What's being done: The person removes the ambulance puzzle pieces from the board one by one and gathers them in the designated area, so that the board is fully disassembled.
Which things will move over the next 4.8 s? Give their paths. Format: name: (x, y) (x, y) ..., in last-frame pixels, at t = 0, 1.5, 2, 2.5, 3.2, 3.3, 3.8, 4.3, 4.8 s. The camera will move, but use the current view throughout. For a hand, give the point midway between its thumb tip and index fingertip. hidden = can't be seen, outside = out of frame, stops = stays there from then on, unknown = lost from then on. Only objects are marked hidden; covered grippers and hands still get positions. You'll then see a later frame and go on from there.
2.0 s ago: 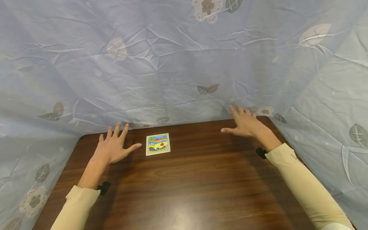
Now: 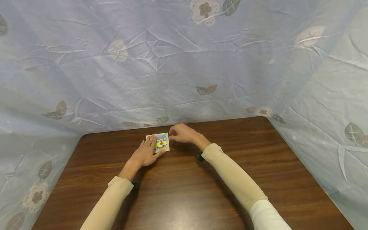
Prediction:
blue and yellow corner puzzle piece: (163, 137) (163, 136) (163, 136) (163, 136) (162, 135) (162, 135) (164, 133) (171, 132) (186, 126)
right hand: (169, 136) (162, 138) (162, 138) (163, 137) (164, 134) (164, 134) (166, 132) (171, 130) (186, 123)

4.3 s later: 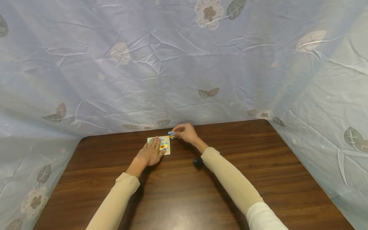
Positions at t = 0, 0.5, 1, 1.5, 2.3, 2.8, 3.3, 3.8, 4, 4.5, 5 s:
blue and yellow corner puzzle piece: (172, 135) (187, 129) (204, 127) (221, 131) (234, 134) stops
right hand: (173, 132) (188, 126) (206, 125) (223, 129) (236, 131) (236, 132) (236, 133) (235, 133) (235, 133) (232, 127) (211, 122)

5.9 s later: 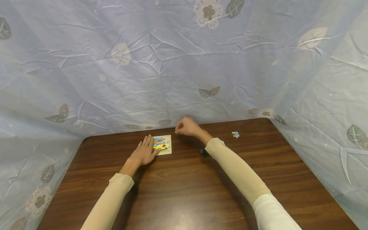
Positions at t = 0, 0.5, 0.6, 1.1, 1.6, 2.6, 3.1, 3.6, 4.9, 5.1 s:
blue and red edge puzzle piece: (158, 139) (158, 139) (158, 139) (158, 139) (159, 139) (159, 139) (161, 136) (168, 134) (214, 131) (219, 132)
right hand: (176, 132) (166, 135) (165, 135) (162, 136) (161, 138) (162, 138) (164, 135) (171, 132) (216, 129) (221, 130)

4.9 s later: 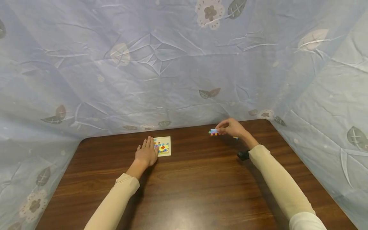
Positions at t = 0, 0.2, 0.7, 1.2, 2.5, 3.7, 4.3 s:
blue and red edge puzzle piece: (214, 132) (219, 133) (225, 135) stops
right hand: (216, 130) (221, 131) (228, 133) (228, 134) (224, 130) (173, 131) (159, 140)

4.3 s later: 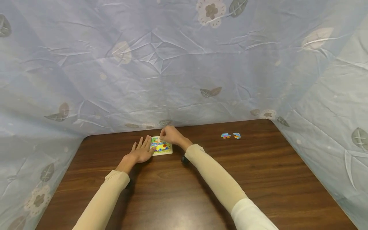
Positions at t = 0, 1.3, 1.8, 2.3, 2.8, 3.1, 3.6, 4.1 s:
green corner puzzle piece: (155, 140) (153, 140) (153, 140) (153, 140) (154, 140) (153, 139) (160, 133) (176, 129)
right hand: (160, 138) (156, 141) (156, 141) (156, 138) (155, 139) (155, 137) (162, 130) (177, 126)

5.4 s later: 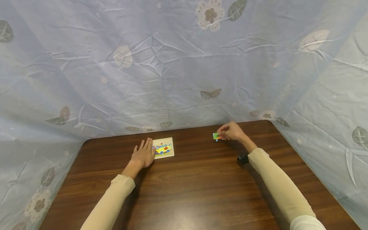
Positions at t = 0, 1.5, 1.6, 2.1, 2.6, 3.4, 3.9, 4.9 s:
right hand: (218, 133) (215, 136) (215, 136) (212, 130) (193, 132) (170, 142) (167, 146) (167, 146)

